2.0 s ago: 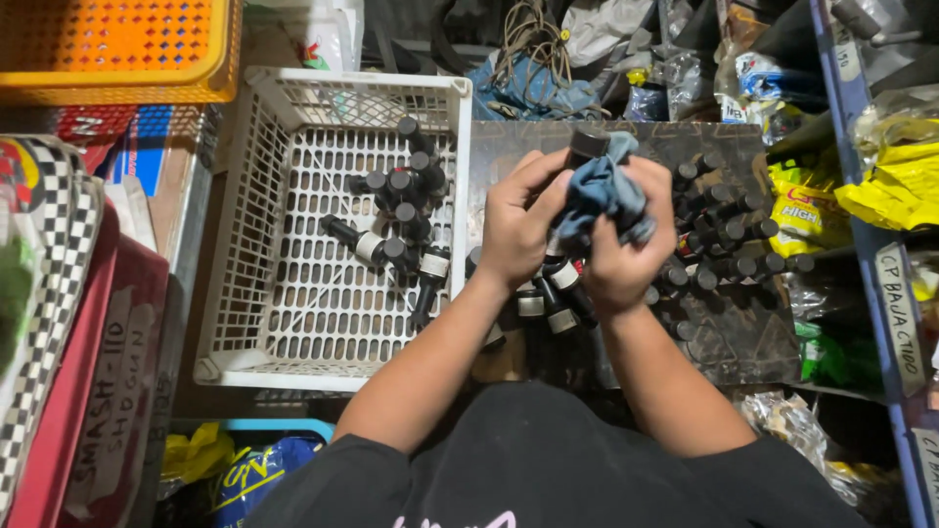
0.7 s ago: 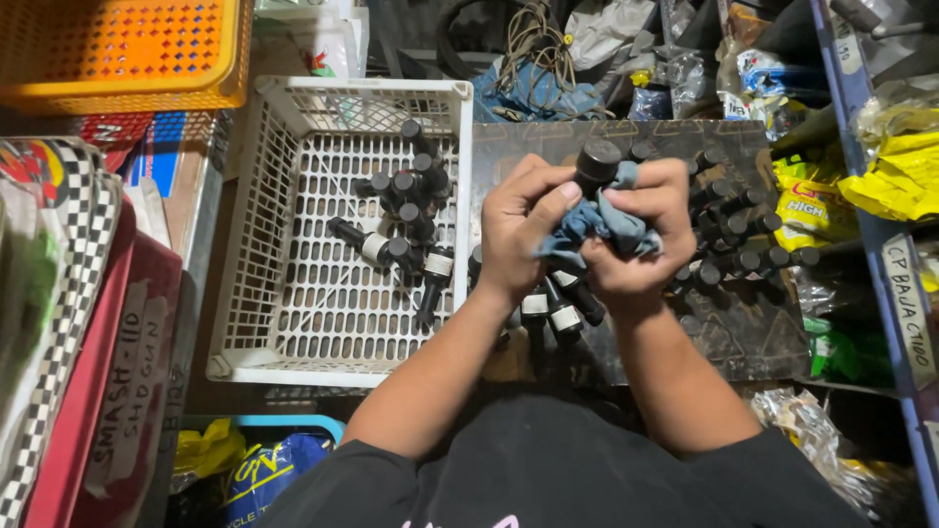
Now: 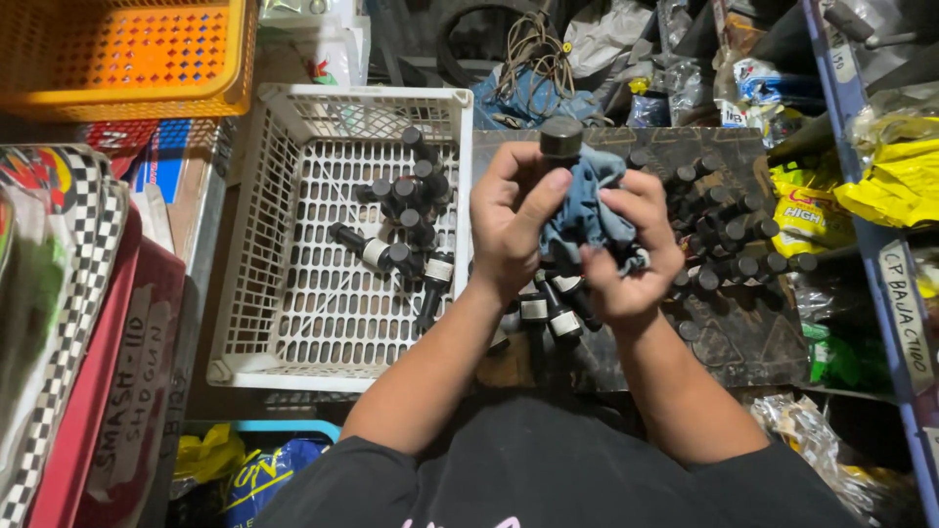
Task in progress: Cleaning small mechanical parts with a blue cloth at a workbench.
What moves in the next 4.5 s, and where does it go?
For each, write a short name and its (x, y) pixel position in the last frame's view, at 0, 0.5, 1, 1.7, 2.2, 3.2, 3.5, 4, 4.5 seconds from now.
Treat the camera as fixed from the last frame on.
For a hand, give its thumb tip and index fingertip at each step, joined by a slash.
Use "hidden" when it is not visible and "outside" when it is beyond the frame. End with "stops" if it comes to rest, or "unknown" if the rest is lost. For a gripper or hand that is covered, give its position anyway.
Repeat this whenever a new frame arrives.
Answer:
blue cloth: (590, 210) (578, 252) (603, 209) (604, 220) (603, 221) (605, 219) (608, 211) (632, 208) (613, 227)
small black bottle with cap: (556, 173) (537, 169) (562, 175) (575, 166) (586, 174) (560, 167) (567, 161) (594, 187) (580, 182)
left hand: (570, 172)/(565, 163) (570, 179)/(558, 157) (569, 181)/(561, 160) (572, 164)/(586, 162) (574, 174)/(586, 181) (586, 175)/(568, 158) (589, 168)/(588, 155) (589, 180)/(603, 168) (587, 175)/(593, 165)
right hand: (572, 242)/(596, 202) (559, 251)/(570, 233) (587, 209)/(605, 199) (579, 226)/(592, 200) (578, 239)/(599, 203) (582, 234)/(594, 207) (584, 230)/(606, 203) (607, 214)/(619, 197) (585, 234)/(606, 213)

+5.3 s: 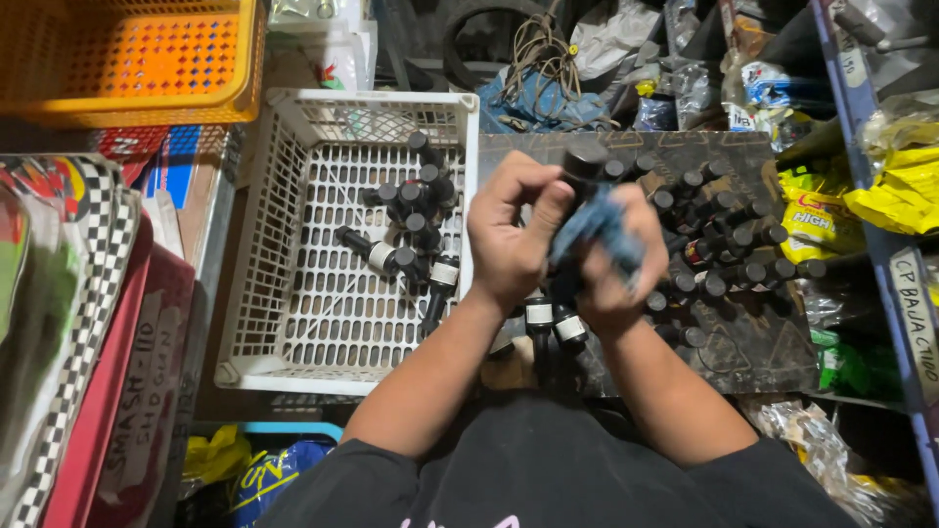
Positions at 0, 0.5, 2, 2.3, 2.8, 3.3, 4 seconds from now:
blue cloth: (599, 235) (582, 208) (571, 216) (603, 193) (614, 212) (514, 199) (483, 182)
small black bottle with cap: (574, 191) (551, 189) (550, 159) (532, 163) (556, 182) (463, 170) (401, 195)
left hand: (564, 185)/(563, 173) (566, 198)/(537, 173) (552, 155)/(565, 159) (575, 166)/(566, 160) (590, 182)/(579, 176) (480, 169)/(465, 136) (465, 187)/(467, 153)
right hand: (581, 246)/(583, 257) (569, 199)/(562, 196) (551, 263)/(570, 183) (591, 229)/(626, 152) (580, 246)/(618, 201) (489, 196)/(491, 144) (469, 190)/(463, 166)

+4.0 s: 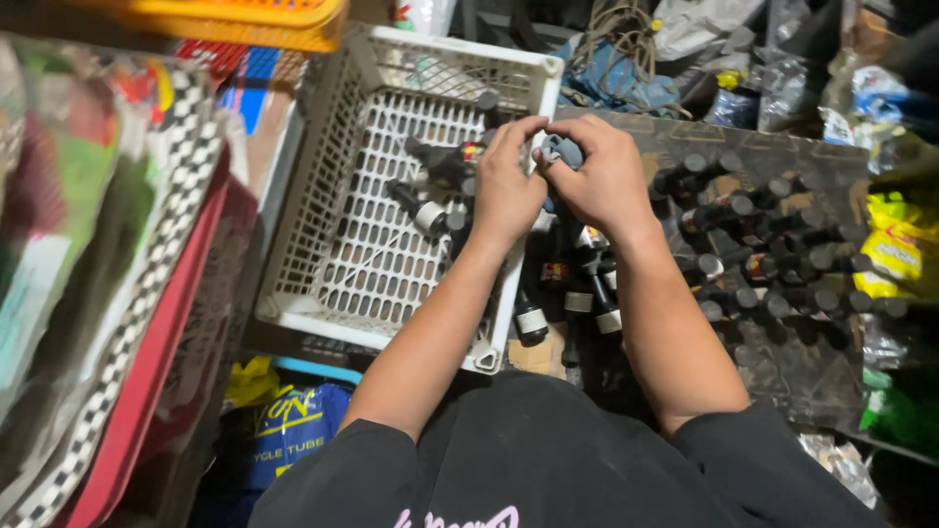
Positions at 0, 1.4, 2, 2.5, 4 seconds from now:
blue cloth: (560, 153) (723, 278) (726, 244) (681, 238) (648, 259)
small black bottle with cap: hidden hidden (668, 218) (679, 207) (653, 194)
left hand: (537, 156)/(549, 119) (715, 240)/(753, 213) (676, 233)/(708, 182) (676, 195)/(712, 158) (640, 196)/(683, 176)
right hand: (543, 159)/(543, 133) (735, 238)/(739, 219) (719, 206)/(738, 188) (675, 261)/(693, 225) (645, 288)/(664, 230)

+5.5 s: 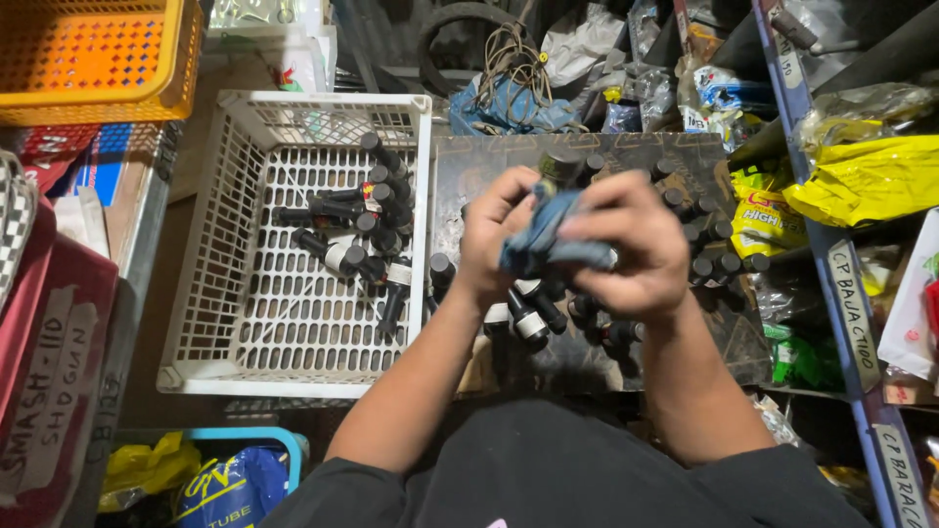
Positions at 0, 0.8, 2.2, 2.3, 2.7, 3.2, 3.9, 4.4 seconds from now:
blue cloth: (550, 238) (550, 249) (532, 270) (549, 245) (564, 243) (531, 258) (551, 240) (495, 212)
small black bottle with cap: (546, 201) (538, 212) (523, 192) (525, 191) (526, 197) (514, 188) (523, 204) (465, 195)
left hand: (541, 199)/(554, 202) (534, 199)/(551, 202) (529, 189)/(525, 168) (531, 190)/(525, 169) (546, 194)/(532, 171) (528, 180)/(541, 174) (540, 196)/(524, 197) (463, 196)/(464, 191)
right hand: (559, 261)/(568, 231) (560, 256)/(566, 234) (529, 293)/(527, 267) (544, 264)/(546, 243) (559, 233)/(562, 229) (536, 258)/(539, 245) (545, 238)/(551, 224) (495, 202)/(499, 235)

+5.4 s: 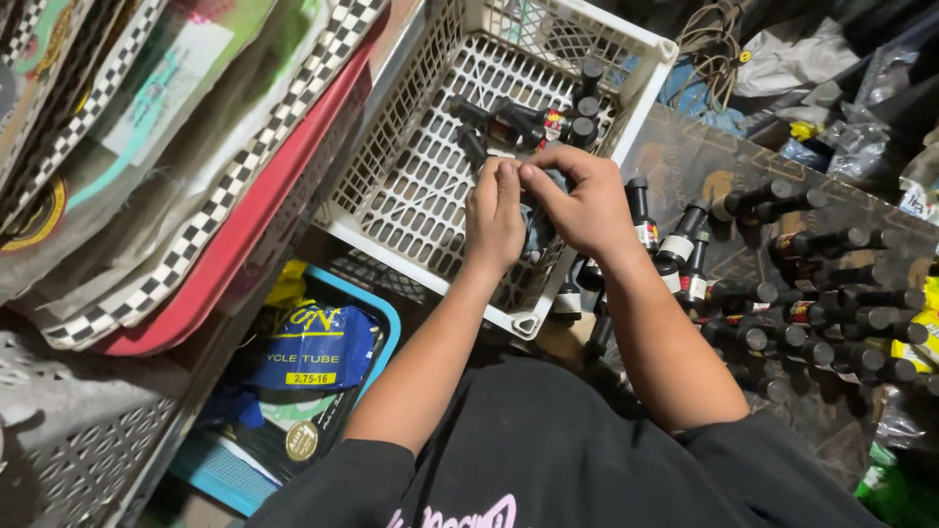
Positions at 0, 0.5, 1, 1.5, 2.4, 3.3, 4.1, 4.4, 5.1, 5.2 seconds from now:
blue cloth: (537, 217) (670, 232) (803, 302) (785, 289) (843, 286) (787, 230) (815, 206) (830, 213) (826, 220) (837, 213)
small black bottle with cap: (541, 232) (496, 260) stops
small black bottle with cap: hidden hidden hidden hidden (785, 267) (809, 187) (814, 172) (829, 162) (826, 172) (830, 174)
left hand: (508, 163)/(527, 173) (667, 180)/(671, 190) (814, 263)/(810, 269) (803, 280)/(793, 270) (776, 275)/(832, 244) (780, 208)/(816, 180) (780, 194)/(811, 144) (786, 184)/(833, 126) (783, 193)/(827, 133) (785, 197)/(834, 139)
right hand: (531, 170)/(524, 165) (669, 196)/(665, 184) (803, 274)/(809, 264) (789, 283)/(778, 274) (835, 262)/(854, 241) (764, 239)/(799, 213) (787, 247)/(824, 198) (816, 211)/(841, 191) (807, 214)/(828, 200) (815, 212)/(834, 200)

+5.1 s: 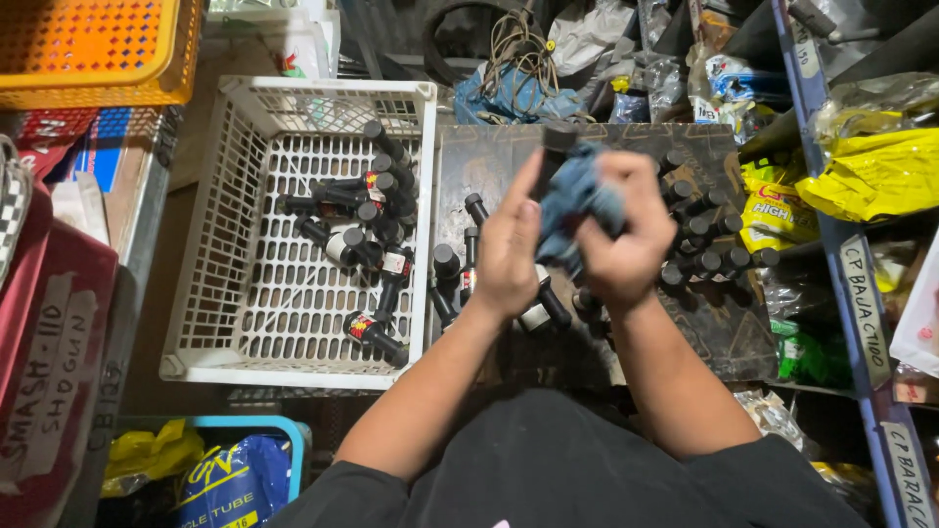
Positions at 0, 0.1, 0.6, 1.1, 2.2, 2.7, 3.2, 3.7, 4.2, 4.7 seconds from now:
blue cloth: (577, 205) (581, 196) (564, 202) (584, 206) (593, 221) (589, 230) (539, 276) (410, 279) (360, 302) (466, 266)
small black bottle with cap: (550, 170) (555, 170) (545, 168) (584, 182) (567, 189) (540, 189) (517, 225) (343, 276) hidden hidden
left hand: (526, 201)/(537, 138) (531, 203)/(545, 139) (520, 204)/(535, 146) (541, 197)/(560, 160) (574, 205)/(574, 164) (576, 211)/(552, 180) (515, 241)/(528, 216) (340, 290)/(354, 264) (329, 309)/(314, 276) (438, 269)/(436, 227)
right hand: (561, 206)/(569, 189) (565, 203)/(575, 186) (560, 198)/(561, 191) (555, 215)/(571, 189) (547, 233)/(557, 217) (571, 234)/(558, 228) (536, 223)/(515, 240) (387, 268)/(384, 194) (332, 290)/(328, 274) (446, 244)/(439, 230)

